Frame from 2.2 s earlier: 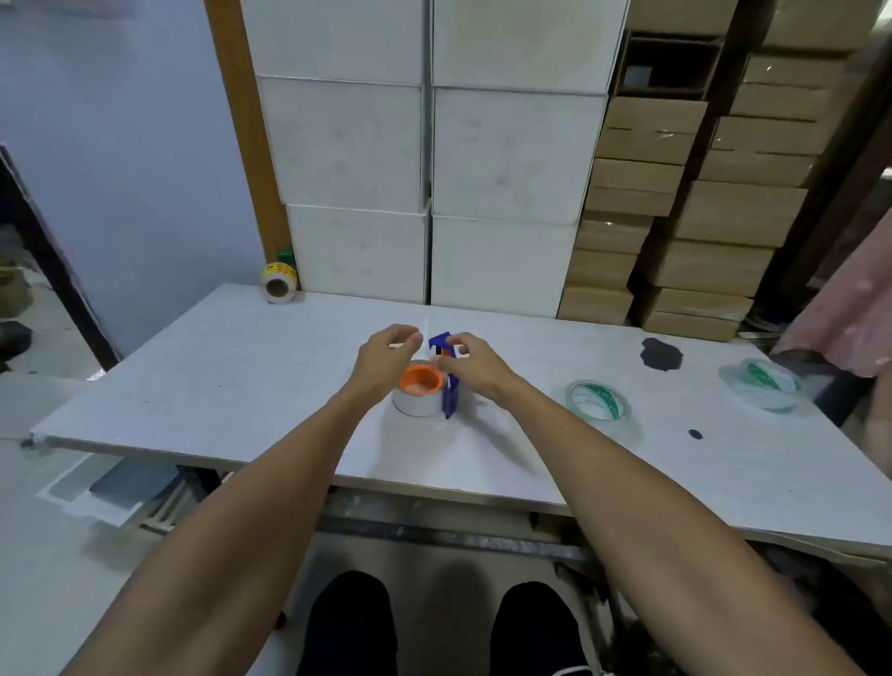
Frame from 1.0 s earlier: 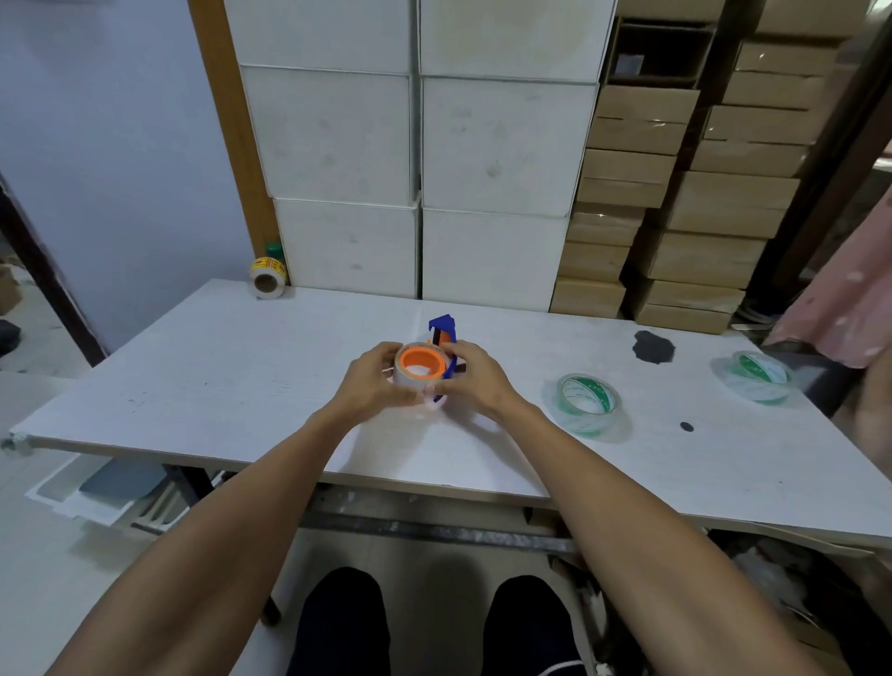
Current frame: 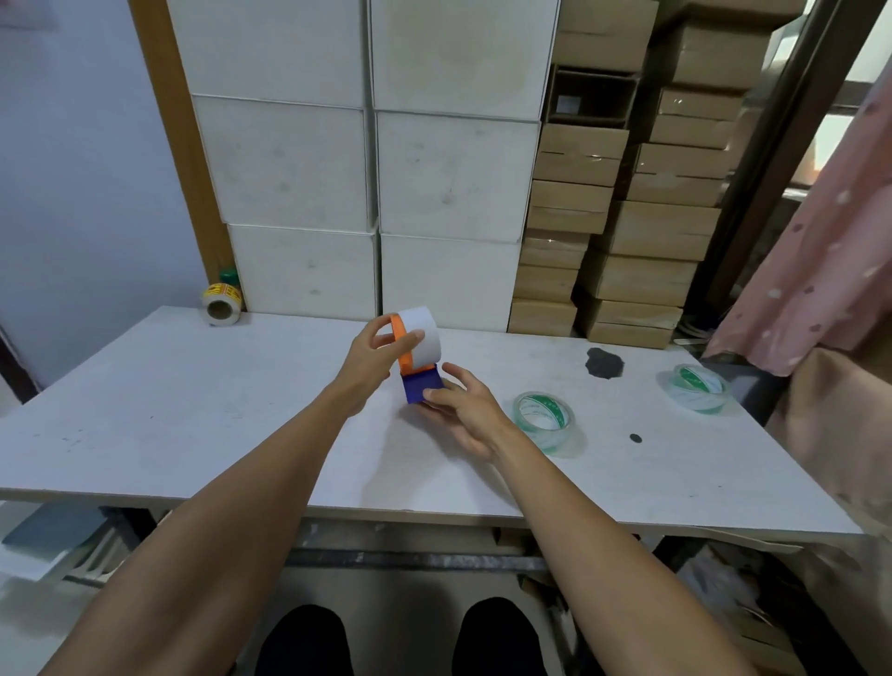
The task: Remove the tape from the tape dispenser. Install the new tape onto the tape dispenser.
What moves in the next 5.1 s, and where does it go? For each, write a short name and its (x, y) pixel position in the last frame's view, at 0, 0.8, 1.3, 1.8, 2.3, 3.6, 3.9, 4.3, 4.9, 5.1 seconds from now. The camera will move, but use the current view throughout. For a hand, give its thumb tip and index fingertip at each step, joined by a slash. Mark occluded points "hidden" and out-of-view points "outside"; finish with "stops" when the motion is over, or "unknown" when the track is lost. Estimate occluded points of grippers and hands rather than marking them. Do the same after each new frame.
blue and orange tape dispenser: (415, 365) (433, 365) (440, 362) (426, 347) (421, 344) (421, 352) (422, 353) (418, 354) (428, 358) (431, 358)
thin white tape roll: (420, 337) (445, 339) (455, 339) (479, 332) (468, 365) (469, 400) stops
clear tape roll with green print: (542, 420) (542, 420) (542, 420) (542, 420) (542, 420) (542, 420) (534, 420) (529, 415) (499, 344) (491, 344)
left hand: (419, 330)/(401, 318) (441, 331)/(424, 311) (452, 330)/(439, 307) (431, 321)/(416, 296) (427, 317)/(414, 292) (429, 327)/(417, 301) (429, 327)/(418, 302) (427, 327)/(416, 300) (435, 332)/(425, 303) (440, 332)/(427, 303)
right hand: (425, 398)/(442, 371) (471, 335)/(458, 348) (462, 322)/(456, 330) (481, 314)/(491, 321) (452, 372)/(474, 350) (501, 408)/(527, 369) (506, 432)/(530, 385) (506, 424)/(524, 379) (503, 325)/(509, 321) (493, 330)/(501, 321)

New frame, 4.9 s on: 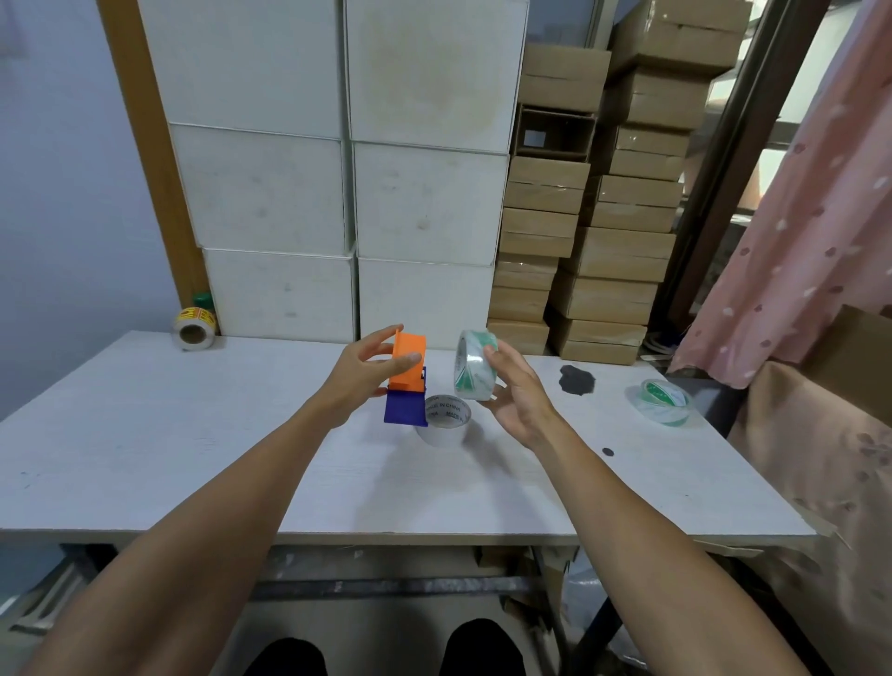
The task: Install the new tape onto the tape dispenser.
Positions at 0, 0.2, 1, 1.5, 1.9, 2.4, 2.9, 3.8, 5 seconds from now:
blue and orange tape dispenser: (407, 379) (410, 379) (429, 383) (429, 393) (424, 395) (428, 386) (424, 384) (419, 401) (411, 401)
clear tape roll with green print: (475, 365) (467, 365) (444, 362) (436, 365) (433, 365) (439, 365) (433, 366) (420, 384) (403, 381)
left hand: (414, 354)/(403, 325) (418, 353)/(405, 325) (434, 363)/(425, 333) (408, 335)/(426, 336) (423, 360)/(426, 337) (406, 349)/(414, 349) (412, 344)/(427, 347) (429, 383)/(431, 362) (389, 354)/(416, 366)
right hand: (479, 346)/(484, 341) (469, 350)/(477, 341) (442, 349)/(451, 340) (434, 353)/(441, 343) (429, 354)/(435, 344) (437, 357)/(448, 341) (425, 353)/(433, 342) (429, 343)/(422, 367) (435, 364)/(428, 378)

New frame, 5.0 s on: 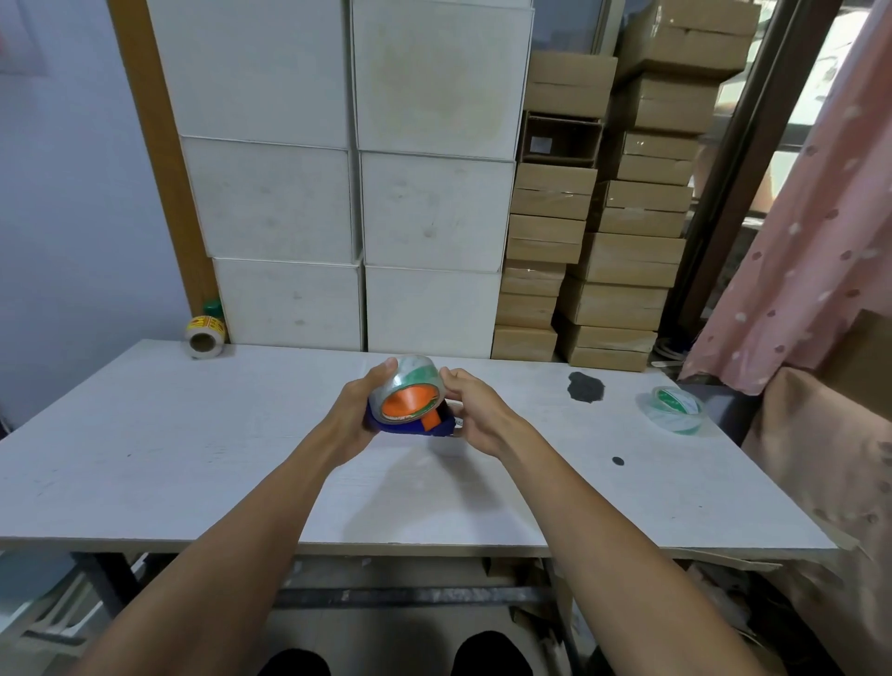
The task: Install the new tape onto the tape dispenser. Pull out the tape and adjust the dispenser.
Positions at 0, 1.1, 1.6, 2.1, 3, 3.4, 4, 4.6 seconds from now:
blue and orange tape dispenser: (417, 410) (423, 383) (422, 386) (422, 384) (418, 381) (413, 384) (406, 391) (402, 391)
clear tape roll with green print: (407, 392) (413, 365) (413, 371) (410, 373) (397, 370) (390, 376) (383, 384) (381, 383)
left hand: (395, 362)/(422, 374) (405, 335)/(418, 345) (409, 354)/(412, 362) (404, 351)/(417, 360) (388, 350)/(397, 353) (387, 368)/(398, 362) (379, 356)/(389, 366) (374, 383)/(389, 376)
right hand: (441, 372)/(434, 386) (452, 352)/(448, 369) (453, 352)/(452, 370) (456, 357)/(456, 373) (462, 352)/(460, 369) (459, 355)/(455, 373) (463, 357)/(449, 379) (464, 355)/(458, 365)

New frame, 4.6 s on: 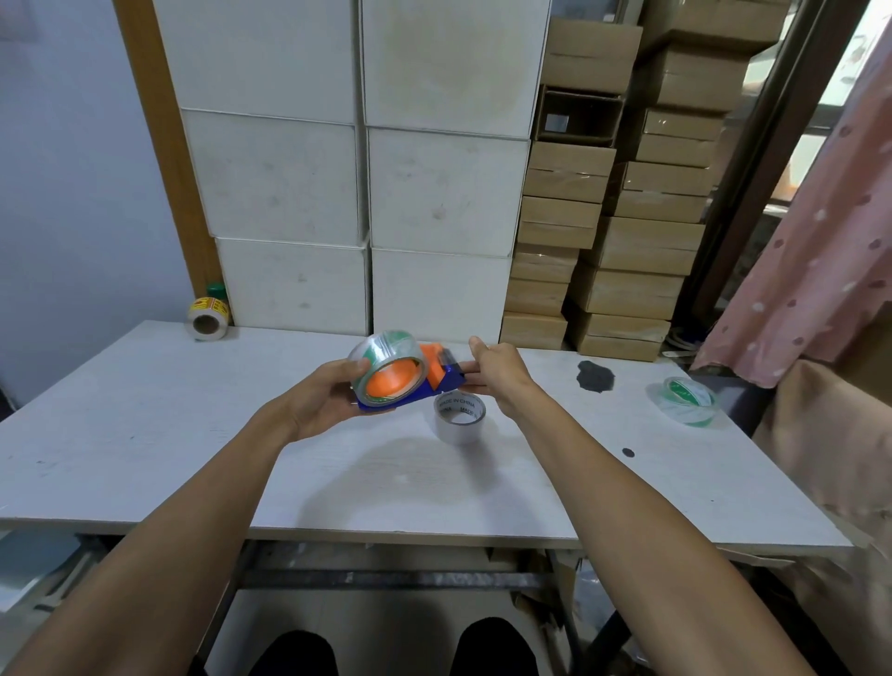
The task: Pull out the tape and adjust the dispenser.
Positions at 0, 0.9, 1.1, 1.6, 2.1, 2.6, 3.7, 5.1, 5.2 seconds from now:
blue and orange tape dispenser: (410, 378) (411, 380) (412, 380) (402, 379) (400, 378) (396, 376) (389, 378) (411, 357) (415, 357)
clear tape roll with green print: (387, 369) (385, 371) (386, 373) (374, 372) (373, 372) (371, 370) (363, 373) (384, 353) (389, 354)
left hand: (381, 370)/(396, 362) (372, 382)/(399, 373) (375, 377)/(394, 367) (366, 345)/(384, 347) (365, 345)/(384, 349) (362, 343)/(381, 347) (351, 344)/(374, 349) (358, 328)/(392, 335) (362, 329)/(397, 336)
right hand: (474, 342)/(467, 352) (483, 342)/(476, 354) (486, 341)/(474, 356) (480, 341)/(463, 360) (482, 335)/(461, 359) (479, 342)/(459, 365) (476, 345)/(458, 367) (437, 362)/(432, 362) (437, 364)/(435, 361)

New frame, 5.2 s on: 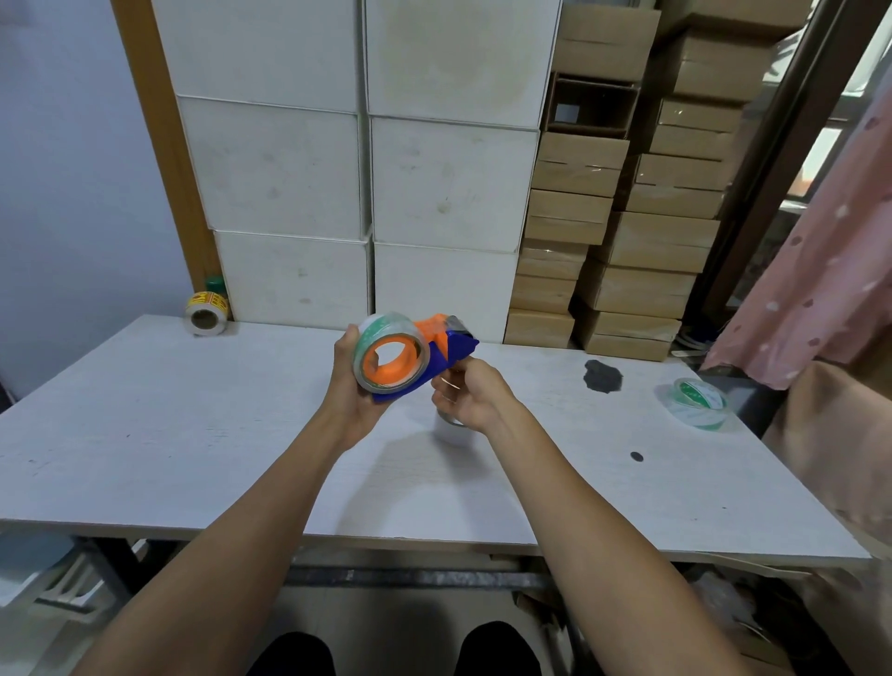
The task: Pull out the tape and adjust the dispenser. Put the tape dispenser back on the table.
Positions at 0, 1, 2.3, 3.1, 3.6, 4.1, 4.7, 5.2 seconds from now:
blue and orange tape dispenser: (418, 357) (451, 353) (435, 355) (440, 374) stops
clear tape roll with green print: (390, 354) (433, 363) (410, 362) (417, 372) stops
left hand: (363, 327)/(399, 335) (397, 350)/(425, 377) (445, 392)/(408, 348) (445, 410)/(414, 356) (447, 415)/(421, 359) (446, 415)/(422, 359) (450, 417)/(421, 353) (448, 412)/(421, 346)
right hand: (440, 365)/(438, 361) (489, 332)/(452, 341) (457, 340)/(438, 352) (487, 312)/(466, 352) (486, 316)/(465, 353) (489, 318)/(468, 352) (493, 317)/(486, 355) (497, 308)/(490, 351)

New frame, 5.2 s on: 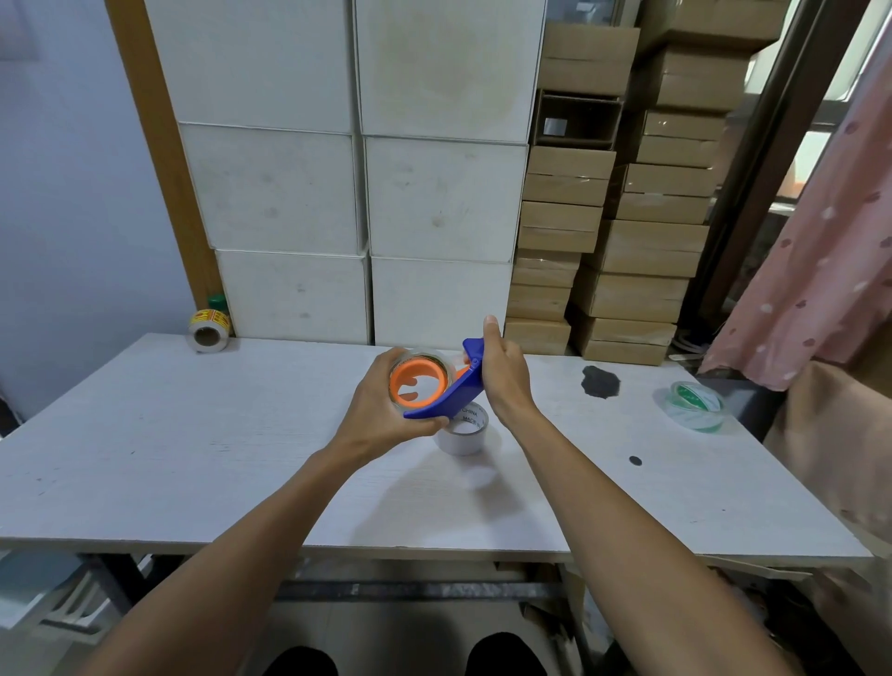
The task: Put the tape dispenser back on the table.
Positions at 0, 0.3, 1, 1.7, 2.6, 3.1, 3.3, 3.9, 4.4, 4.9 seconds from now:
blue and orange tape dispenser: (438, 383) (439, 385) (434, 381) (427, 363) (372, 352) (404, 360) (398, 362) (401, 375) (392, 384) (392, 405)
clear tape roll with green print: (418, 381) (419, 382) (414, 377) (397, 363) (355, 362) (388, 370) (383, 371) (387, 384) (380, 397) (380, 415)
left hand: (445, 421)/(417, 357) (446, 423)/(418, 359) (438, 417)/(416, 353) (426, 392)/(407, 351) (399, 382)/(329, 347) (427, 390)/(380, 352) (421, 389)/(371, 352) (421, 407)/(384, 368) (414, 413)/(370, 384) (401, 424)/(351, 401)
right hand: (491, 318)/(484, 360) (492, 322)/(483, 361) (495, 322)/(467, 350) (461, 336)/(456, 334) (462, 338)/(461, 347) (412, 363)/(408, 350) (406, 361)/(399, 350) (413, 369)/(399, 367) (399, 381)/(392, 381) (379, 407)/(389, 395)

